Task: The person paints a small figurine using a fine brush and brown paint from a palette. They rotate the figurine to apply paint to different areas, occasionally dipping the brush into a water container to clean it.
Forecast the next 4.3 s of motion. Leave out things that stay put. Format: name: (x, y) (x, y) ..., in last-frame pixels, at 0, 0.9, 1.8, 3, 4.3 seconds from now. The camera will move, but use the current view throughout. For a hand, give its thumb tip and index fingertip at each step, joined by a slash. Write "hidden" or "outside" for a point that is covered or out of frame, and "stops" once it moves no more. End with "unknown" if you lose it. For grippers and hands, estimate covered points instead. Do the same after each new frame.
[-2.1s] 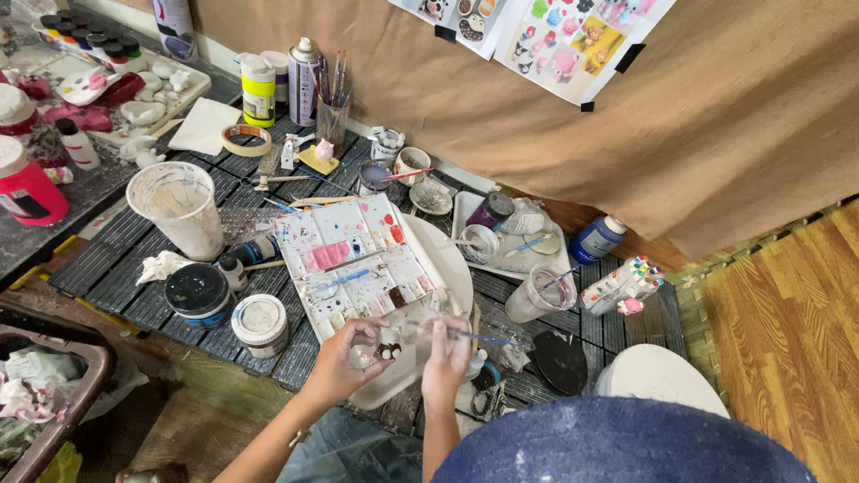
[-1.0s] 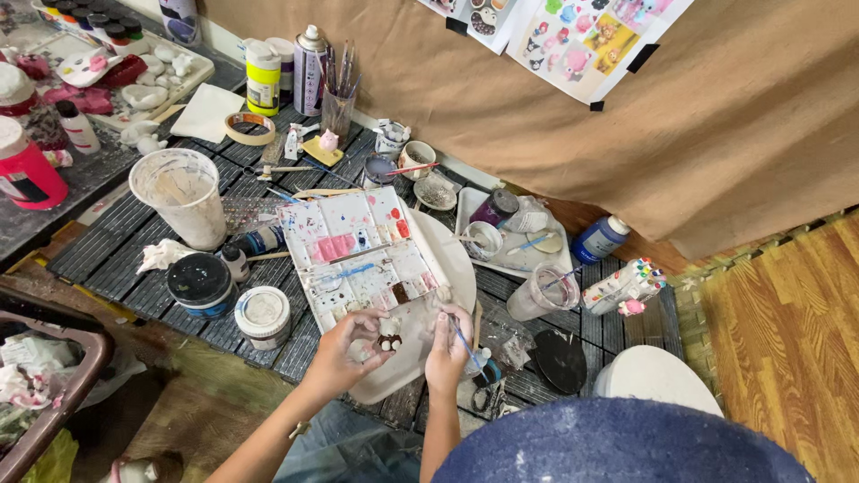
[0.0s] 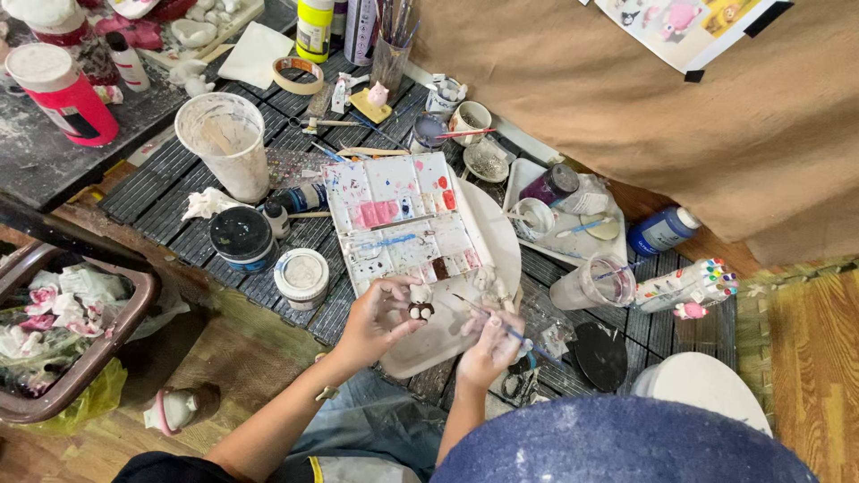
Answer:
small brown and white figurine: (421, 305) (415, 297) (425, 317) (451, 302) (419, 307)
fine blue paintbrush: (507, 329) (485, 343) (480, 349) (471, 352) (491, 324)
left hand: (419, 323)/(402, 297) (411, 315)/(400, 294) (421, 337)/(402, 311) (413, 317)/(414, 311) (402, 306)/(408, 294)
right hand: (494, 319)/(499, 314) (477, 334)/(479, 327) (441, 320)/(457, 315) (442, 313)/(457, 317) (477, 295)/(461, 286)

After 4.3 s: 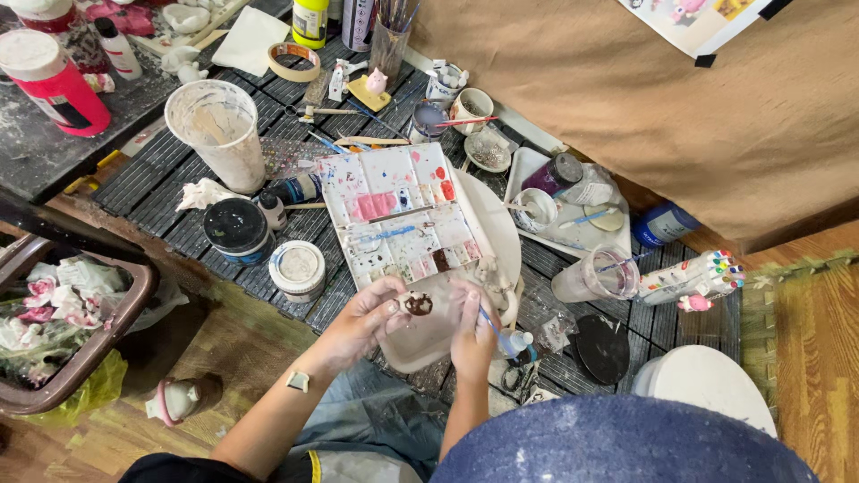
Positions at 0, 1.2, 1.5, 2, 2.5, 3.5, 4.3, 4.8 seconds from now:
fine blue paintbrush: (489, 321) (508, 331) (491, 354) (493, 357) (493, 361) (491, 356) (505, 361) (516, 359)
left hand: (397, 304)/(403, 292) (401, 309)/(402, 299) (403, 311)/(404, 300) (402, 311)/(403, 300) (404, 311)/(403, 301) (401, 312)/(399, 304) (406, 320)/(397, 308) (413, 327)/(400, 312)
right hand: (474, 292)/(457, 282) (499, 320)/(490, 316) (482, 346)/(478, 333) (485, 347)/(477, 336) (487, 351)/(478, 338) (483, 351)/(473, 337) (505, 352)/(489, 344) (513, 345)/(496, 345)

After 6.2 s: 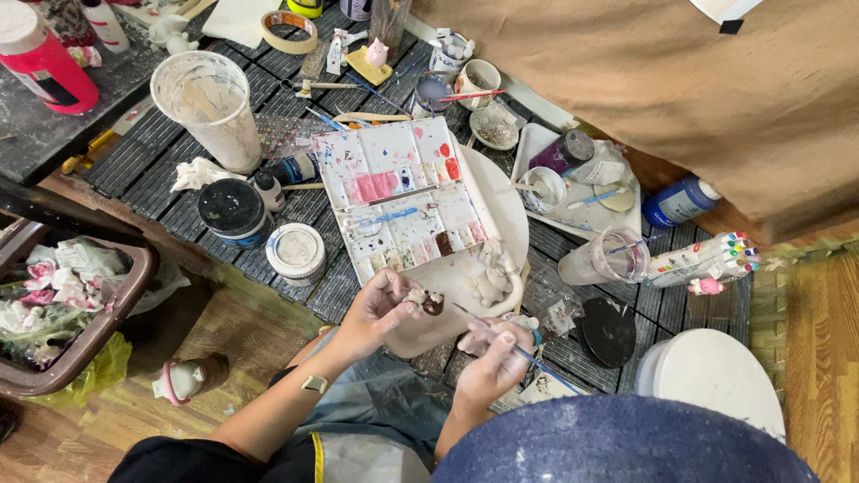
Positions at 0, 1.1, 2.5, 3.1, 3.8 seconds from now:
fine blue paintbrush: (517, 349) (494, 354) (518, 354) stops
left hand: (410, 306)/(398, 299) (414, 293)/(435, 298) (415, 296)/(440, 298) (418, 319)/(404, 312) (416, 326)/(415, 316)
right hand: (512, 333)/(501, 326) (490, 350)/(493, 332) (513, 341)/(508, 327) (520, 347)/(514, 333) (506, 331)/(499, 321)

